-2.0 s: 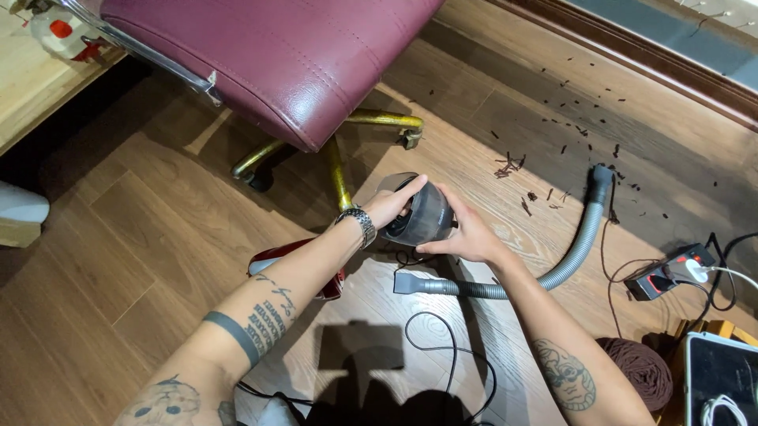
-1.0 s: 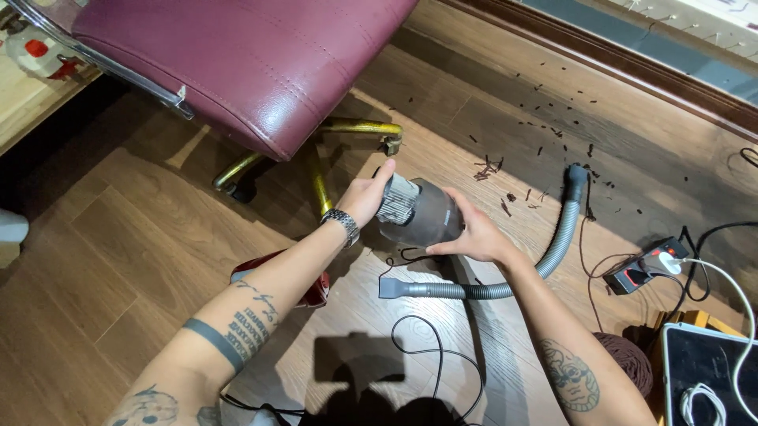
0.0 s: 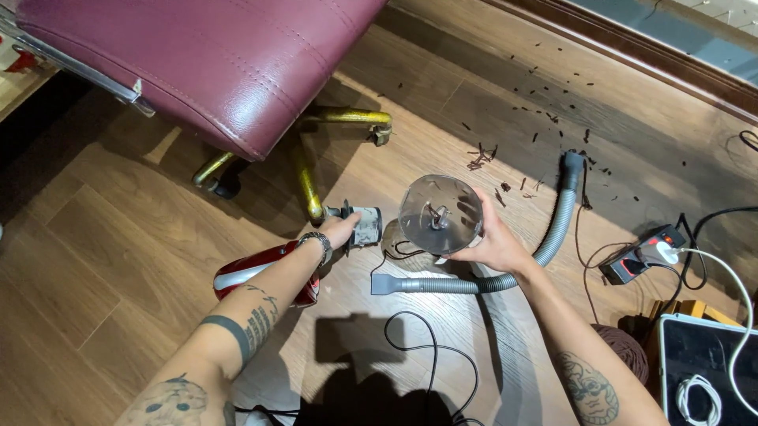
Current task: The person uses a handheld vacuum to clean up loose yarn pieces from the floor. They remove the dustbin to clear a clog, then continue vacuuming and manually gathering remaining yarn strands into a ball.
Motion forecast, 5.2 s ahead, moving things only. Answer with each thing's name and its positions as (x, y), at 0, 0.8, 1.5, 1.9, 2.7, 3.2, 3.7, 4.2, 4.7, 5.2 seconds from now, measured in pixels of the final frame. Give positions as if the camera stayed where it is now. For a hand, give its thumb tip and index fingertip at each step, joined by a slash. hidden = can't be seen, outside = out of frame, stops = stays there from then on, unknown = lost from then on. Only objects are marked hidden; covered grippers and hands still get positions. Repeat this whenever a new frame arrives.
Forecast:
translucent gray dustbin: (441, 215) (416, 171) (404, 160) (403, 160) (402, 158) (416, 154) (433, 143) (484, 202) (481, 211) (471, 228)
tangled brown yarn strand: (406, 248) (406, 248) (435, 216) (423, 226) (447, 214) (458, 213) (442, 214) (461, 200) (453, 204) (441, 231)
left hand: (364, 213)/(350, 229) (400, 160)/(377, 153) (372, 136)/(370, 156) (374, 137)/(364, 153) (396, 138)/(366, 154) (414, 141)/(375, 149) (448, 164)/(377, 121) (475, 267)/(445, 153) (467, 267)/(452, 166) (453, 282)/(469, 181)
right hand: (445, 260)/(467, 184) (428, 239)/(456, 176) (436, 220)/(427, 208) (425, 214)/(424, 214) (430, 198)/(437, 195) (446, 192)/(447, 172) (453, 191)/(458, 181) (490, 182)/(463, 185) (506, 187)/(474, 185) (444, 240)/(442, 234)

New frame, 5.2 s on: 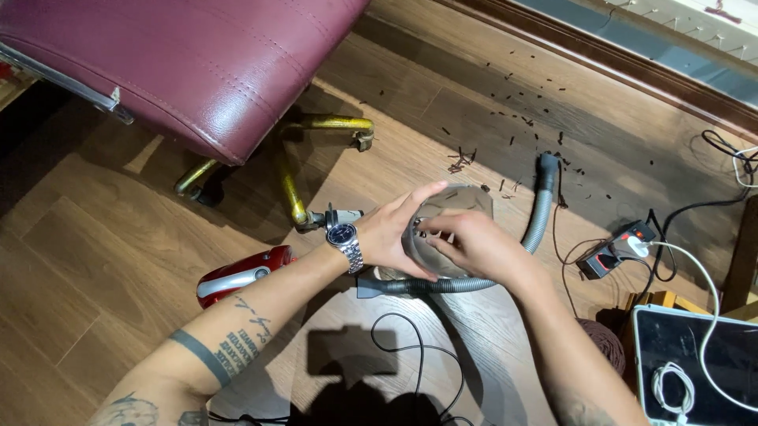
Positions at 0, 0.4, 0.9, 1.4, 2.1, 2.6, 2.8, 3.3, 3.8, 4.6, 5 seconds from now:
translucent gray dustbin: (451, 227) (450, 236) (447, 239) (442, 238) (423, 176) (404, 174) (415, 192) (414, 234) (421, 241) (431, 234) (440, 239)
pleated filter with black rim: (342, 218) (342, 218) (342, 218) (342, 218) (342, 218) (342, 218) (342, 218) (343, 229) (357, 233) (405, 249) (431, 247)
tangled brown yarn strand: (422, 231) (420, 231) (418, 230) (416, 230) (403, 248) stops
left hand: (436, 281)/(448, 182) (433, 287)/(448, 190) (431, 287)/(446, 189) (425, 285)/(441, 190) (435, 233)/(390, 134) (395, 168)/(357, 161) (370, 223)/(342, 181) (340, 257)/(336, 199) (353, 263)/(350, 208) (402, 268)/(409, 187) (434, 280)/(441, 192)
right hand: (426, 240)/(424, 235) (422, 241)/(424, 235) (415, 239)/(423, 238) (428, 228)/(435, 234) (520, 154)/(515, 146) (394, 217)/(444, 162) (415, 226)/(447, 186) (430, 266)/(439, 217) (439, 275)/(443, 220) (454, 273)/(447, 208) (443, 288)/(442, 217)

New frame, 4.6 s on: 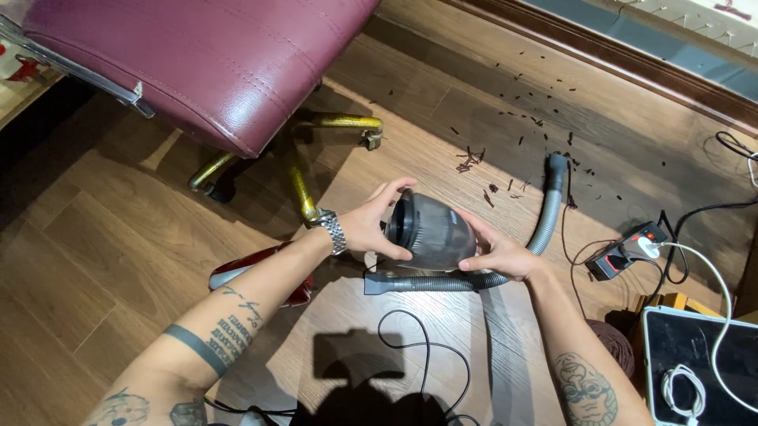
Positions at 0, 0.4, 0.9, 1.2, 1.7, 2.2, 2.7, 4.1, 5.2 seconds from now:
translucent gray dustbin: (437, 232) (447, 237) (448, 224) (443, 217) (419, 219) (402, 233) (405, 249) (413, 263) (349, 241)
pleated filter with black rim: (412, 225) (437, 226) (441, 218) (432, 214) (402, 222) (385, 238) (394, 260) (405, 298) (341, 270)
red handheld vacuum body: (259, 275) (259, 275) (259, 275) (259, 275) (259, 275) (264, 285) (299, 255) (348, 288) (275, 266)
gray flexible vacuum hose: (533, 250) (533, 250) (533, 250) (533, 250) (533, 250) (533, 250) (533, 250) (533, 250) (523, 263)
left hand: (408, 264)/(416, 185) (440, 275)/(448, 190) (420, 204)/(416, 164) (418, 198)/(419, 184) (362, 223)/(337, 231) (294, 306)/(284, 249) (284, 202)/(295, 205) (370, 289)/(372, 222) (316, 233)/(291, 212)
right hand: (460, 271)/(453, 206) (449, 286)/(449, 216) (431, 265)/(442, 211) (419, 257)/(441, 202) (414, 262)/(437, 195) (408, 274)/(428, 205) (412, 297)/(426, 217) (430, 310)/(416, 233) (412, 285)/(410, 266)

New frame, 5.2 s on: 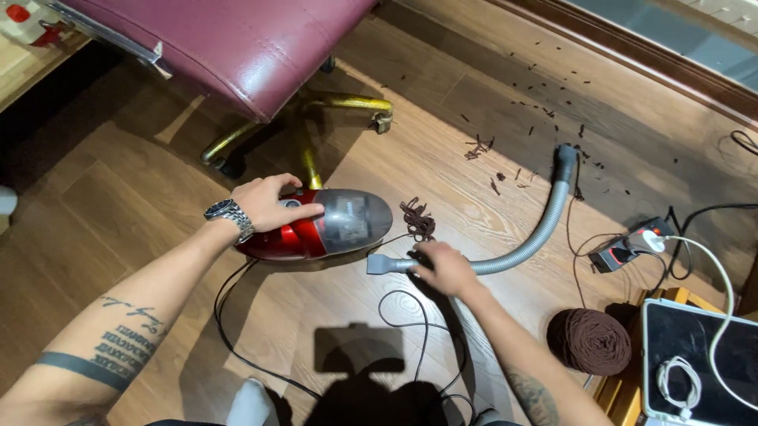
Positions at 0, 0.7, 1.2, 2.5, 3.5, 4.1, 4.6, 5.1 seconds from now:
translucent gray dustbin: (354, 220) (342, 262) (335, 269) (353, 258) stops
pleated filter with black rim: (345, 220) (337, 262) (329, 269) hidden hidden hidden hidden hidden
red handheld vacuum body: (282, 230) (280, 259) (272, 266) (274, 250) stops
gray flexible vacuum hose: (526, 250) (549, 266) (507, 222) (349, 269) (354, 240) (347, 191) (319, 177) (349, 224)
tangled brown yarn strand: (417, 220) (417, 220) (417, 220) (395, 180) (400, 180) (380, 119) (411, 138) (436, 153)
left hand: (322, 207)/(299, 188) (319, 251)/(304, 233) (304, 259)/(290, 242) (343, 207)/(307, 193) (464, 307)/(485, 287) (458, 246)/(468, 219) (423, 209)/(424, 194) (456, 285)/(461, 262)
right hand: (414, 268)/(413, 250) (435, 276)/(433, 260) (399, 240)/(388, 210) (479, 296)/(481, 292) (533, 264)/(532, 262) (465, 247)/(460, 214) (629, 227)/(619, 237) (594, 241)/(582, 244)

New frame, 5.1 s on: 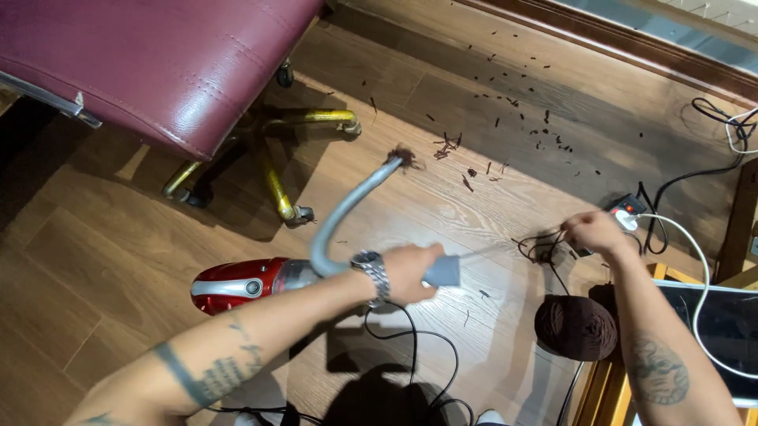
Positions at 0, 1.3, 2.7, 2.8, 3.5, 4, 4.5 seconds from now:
gray flexible vacuum hose: (321, 243) (325, 301) (305, 347) (305, 347) (299, 356) (305, 358) (291, 362)
tangled brown yarn strand: (404, 157) (389, 176) (418, 210) (419, 210) (410, 209) (419, 194) (438, 224)
left hand: (434, 292)/(437, 267) (383, 201)/(355, 183) (399, 210)/(397, 211) (398, 214)/(397, 213) (378, 236)/(374, 224) (377, 212)/(377, 217) (308, 198)/(299, 202)
right hand: (570, 226)/(559, 230) (328, 374)/(337, 337) (417, 215)/(408, 199) (410, 222)/(409, 194) (465, 179)/(464, 177) (501, 171)/(495, 170) (579, 182)/(583, 184)

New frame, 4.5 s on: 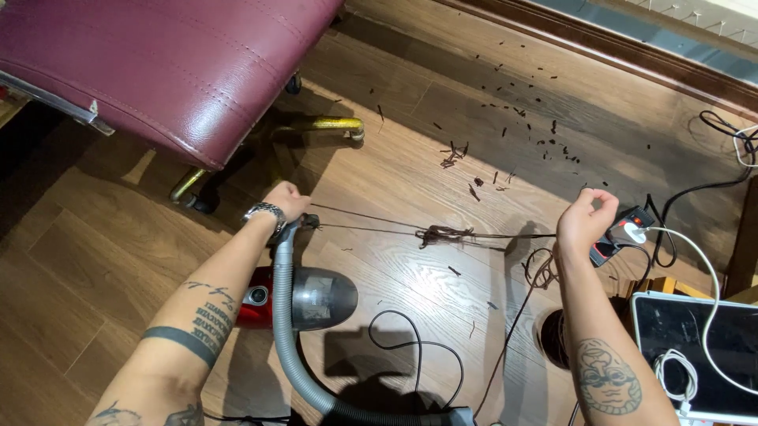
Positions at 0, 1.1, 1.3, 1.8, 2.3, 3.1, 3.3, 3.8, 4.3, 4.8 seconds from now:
tangled brown yarn strand: (444, 234) (433, 225) (423, 226) (415, 228) (421, 230) (440, 171) (477, 196) (426, 185) (504, 220) (508, 223)
left hand: (314, 206)/(305, 209) (326, 208)/(319, 185) (378, 231)/(385, 196) (413, 237)/(408, 245) (413, 197)/(406, 209) (398, 171)/(393, 186) (363, 165)/(359, 180) (415, 180)/(411, 193) (372, 172)/(368, 188) (332, 234)/(315, 205)
right hand: (587, 195)/(591, 197) (440, 206)/(437, 208) (435, 173)/(429, 179) (550, 141)/(546, 145) (477, 198)/(463, 200) (483, 179)/(473, 180) (589, 223)/(585, 230) (439, 194)/(428, 198) (564, 211)/(594, 210) (391, 258)/(388, 255)

